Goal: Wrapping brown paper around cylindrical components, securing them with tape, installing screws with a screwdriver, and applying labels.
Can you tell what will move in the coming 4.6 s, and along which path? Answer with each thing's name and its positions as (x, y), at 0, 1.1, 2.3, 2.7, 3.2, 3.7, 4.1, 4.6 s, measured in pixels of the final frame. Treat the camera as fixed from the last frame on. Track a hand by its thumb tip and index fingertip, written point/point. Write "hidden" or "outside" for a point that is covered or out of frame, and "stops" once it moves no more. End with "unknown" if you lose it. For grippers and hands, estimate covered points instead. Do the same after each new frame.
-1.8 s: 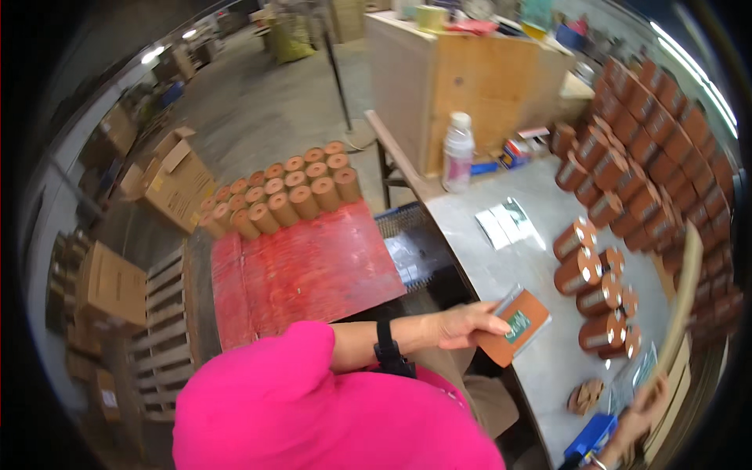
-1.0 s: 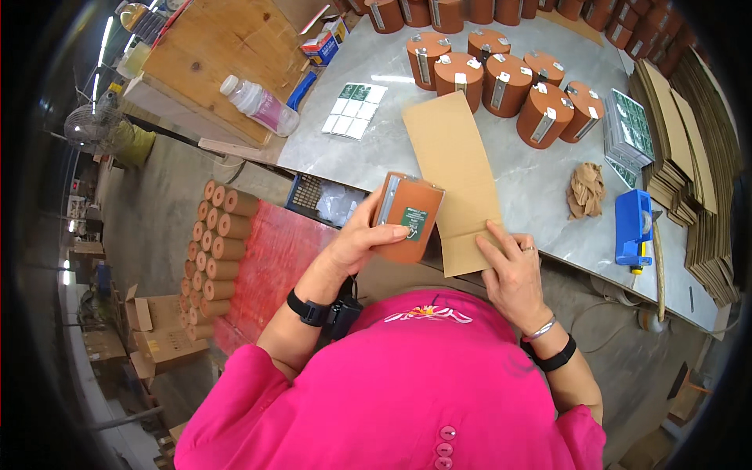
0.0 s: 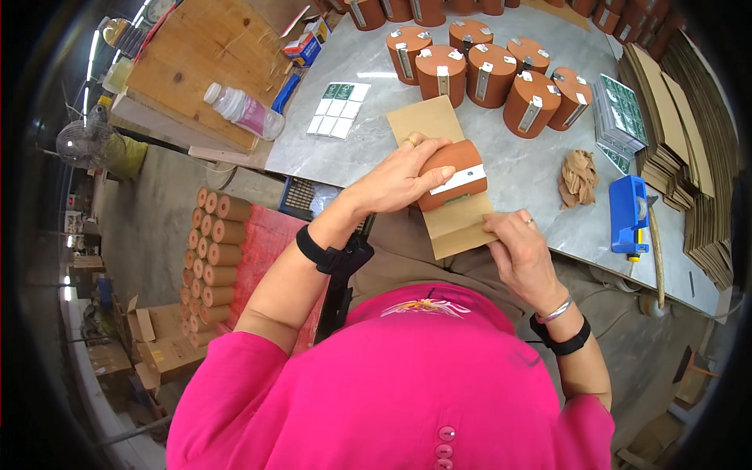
terracotta cylinder with metal strips and green label: (451, 175) (451, 179) (435, 168) (452, 141) (460, 175) (490, 158) (483, 172) (483, 188)
brown paper wrapping sheet: (445, 188) (446, 171) (439, 165) (452, 141) (460, 175) (489, 171) (483, 182) (483, 188)
left hand: (452, 181)/(445, 142) (443, 160)/(446, 159) (411, 139)/(414, 136) (414, 176)/(420, 171) (472, 177)/(463, 161) (494, 201)/(470, 134) (492, 203)/(468, 142) (468, 193)/(497, 177)
right hand: (493, 246)/(489, 228) (461, 159)/(470, 152) (442, 196)/(444, 143) (428, 151)/(455, 131) (457, 152)/(455, 158) (467, 191)/(508, 130) (461, 198)/(502, 147) (504, 193)/(496, 183)

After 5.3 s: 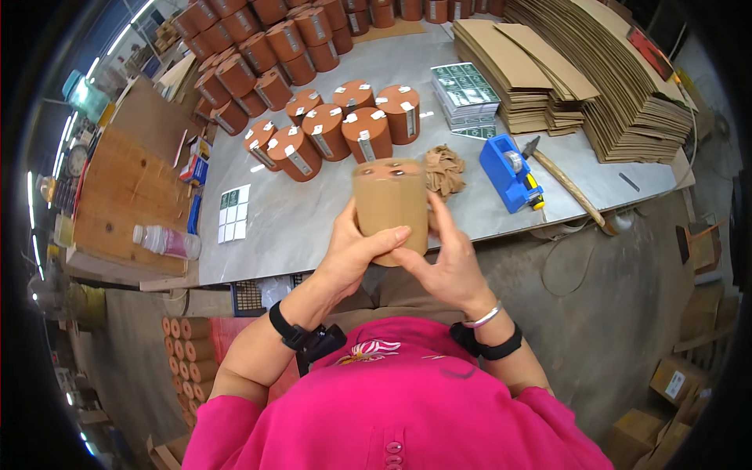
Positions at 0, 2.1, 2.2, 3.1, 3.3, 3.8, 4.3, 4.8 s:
terracotta cylinder with metal strips and green label: (391, 211) (503, 143) (503, 144) (503, 155) (496, 161) (460, 185) (272, 268) (235, 390)
brown paper wrapping sheet: (391, 214) (501, 144) (501, 145) (502, 155) (495, 161) (461, 185) (278, 268) (230, 388)
left hand: (403, 226)/(395, 192) (498, 151)/(497, 138) (498, 151)/(496, 139) (504, 171)/(500, 139) (502, 183)/(495, 141) (466, 194)/(471, 159) (270, 272)/(313, 214) (234, 384)/(246, 373)
right hand: (401, 246)/(430, 192) (534, 182)/(535, 193) (534, 186)/(534, 198) (532, 192)/(536, 201) (503, 170)/(511, 179) (466, 184)/(506, 152) (331, 275)/(333, 195) (366, 218)/(357, 193)

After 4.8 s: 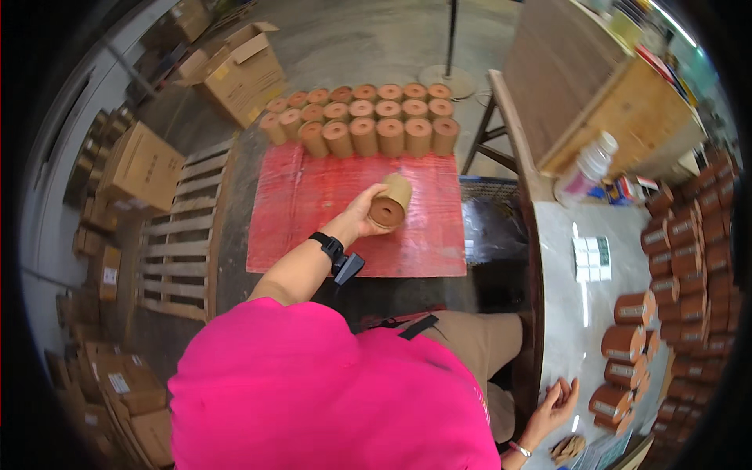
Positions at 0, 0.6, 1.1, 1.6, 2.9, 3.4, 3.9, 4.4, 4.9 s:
terracotta cylinder with metal strips and green label: (390, 202) (295, 168) (286, 141) (286, 141) hidden hidden hidden hidden hidden
brown paper wrapping sheet: (394, 197) (297, 172) (288, 143) (288, 143) hidden hidden hidden hidden hidden
terracotta cylinder with metal strips: (623, 343) (623, 343) (623, 343) (623, 343) (594, 364) (590, 366) (589, 359) (590, 365) (592, 369)
crumpled tan cloth: (569, 448) (569, 448) (569, 448) (569, 448) (552, 438) stops
left hand: (384, 184)/(393, 195) (278, 168)/(289, 180) (268, 159)/(286, 165) (293, 142)/(295, 146) (578, 377)/(617, 358) (567, 376)/(599, 379) (572, 368)/(602, 365) (575, 379)/(603, 372) (575, 384)/(603, 375)
right hand: (556, 387)/(575, 378) (567, 370)/(574, 374) (572, 368)/(577, 373) (557, 378)/(570, 374) (537, 434)/(555, 434) (537, 434)/(556, 434) (550, 467)/outside outside unknown

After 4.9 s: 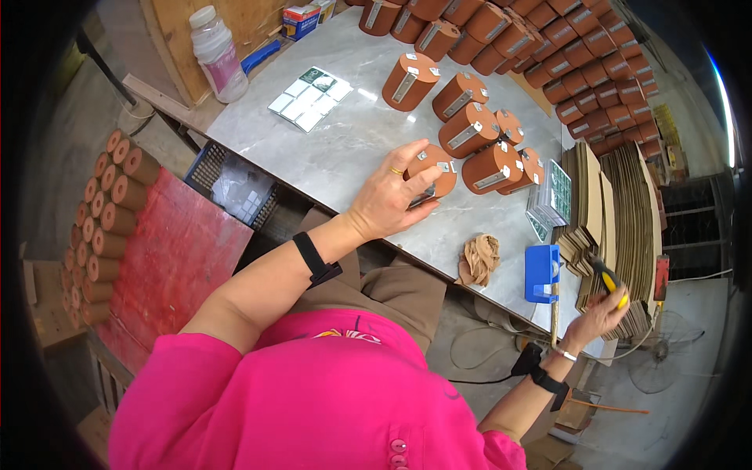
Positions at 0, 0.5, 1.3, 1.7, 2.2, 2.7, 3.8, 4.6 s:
black and yellow screwdriver: (606, 278) (494, 160) (492, 155) (487, 146) (479, 151) (486, 154) (576, 237) (554, 308)
right hand: (618, 291)/(615, 283) (517, 155)/(513, 146) (513, 149)/(509, 142) (503, 137)/(505, 127) (483, 166)/(494, 134) (478, 146)/(505, 134) (581, 229)/(586, 231) (553, 307)/(555, 314)

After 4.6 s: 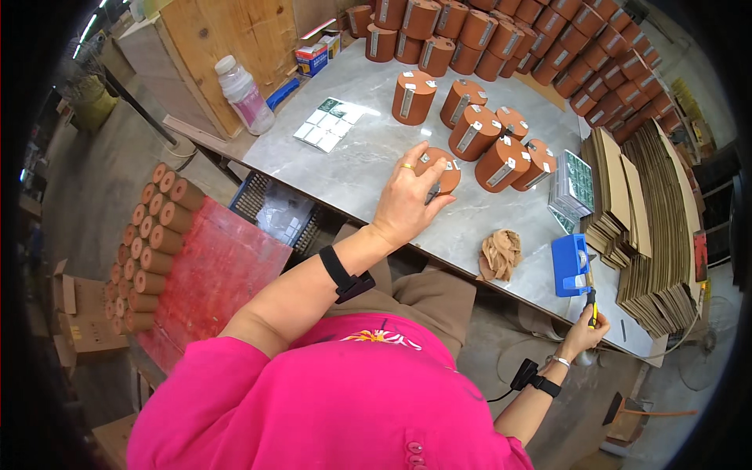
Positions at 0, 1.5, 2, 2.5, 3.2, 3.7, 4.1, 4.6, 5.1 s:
terracotta cylinder with metal strips: (435, 175) (430, 179) (434, 179) (433, 180) (431, 180) (418, 174) (433, 177) (442, 178) (445, 179)
black and yellow screwdriver: (592, 305) (573, 304) (573, 304) (573, 304) (573, 304) (584, 308) (588, 309) (566, 210) (487, 156)
left hand: (450, 200)/(444, 162) (435, 205)/(416, 149) (438, 208)/(420, 149) (434, 208)/(420, 151) (438, 212)/(420, 152) (429, 206)/(402, 146) (442, 206)/(416, 153) (446, 208)/(421, 154) (448, 210)/(424, 155)
right hand: (592, 305)/(595, 313) (426, 206)/(451, 177) (442, 185)/(457, 166) (439, 198)/(447, 165) (436, 213)/(447, 173) (561, 270)/(576, 257) (585, 313)/(589, 320) (584, 216)/(595, 203) (509, 154)/(522, 141)

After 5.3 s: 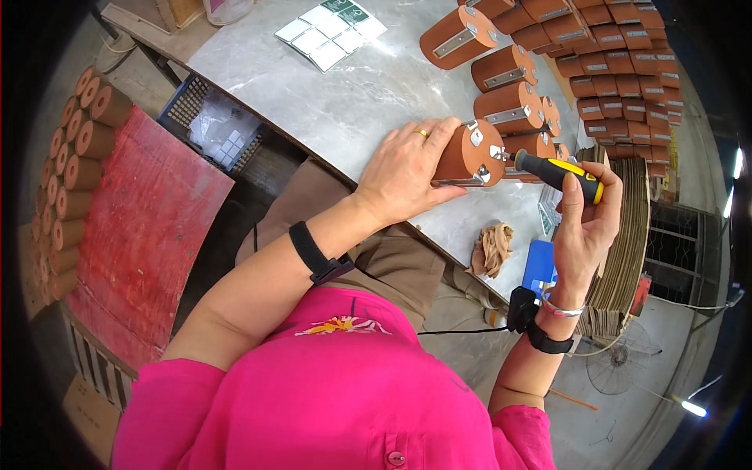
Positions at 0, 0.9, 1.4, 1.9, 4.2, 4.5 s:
terracotta cylinder with metal strips: (470, 154) (468, 155) (467, 154) (467, 155) (471, 155) (445, 144)
black and yellow screwdriver: (556, 175) (556, 170) (555, 151) (562, 154) (544, 304) (553, 312)
left hand: (457, 188)/(457, 118) (458, 191)/(457, 119) (455, 191)/(456, 119) (455, 190)/(457, 120) (472, 178)/(493, 128) (478, 145)/(445, 93)
right hand: (570, 176)/(582, 166) (566, 172)/(580, 161) (561, 140)/(576, 136) (561, 159)/(568, 136) (543, 306)/(545, 306) (544, 300)/(555, 299)

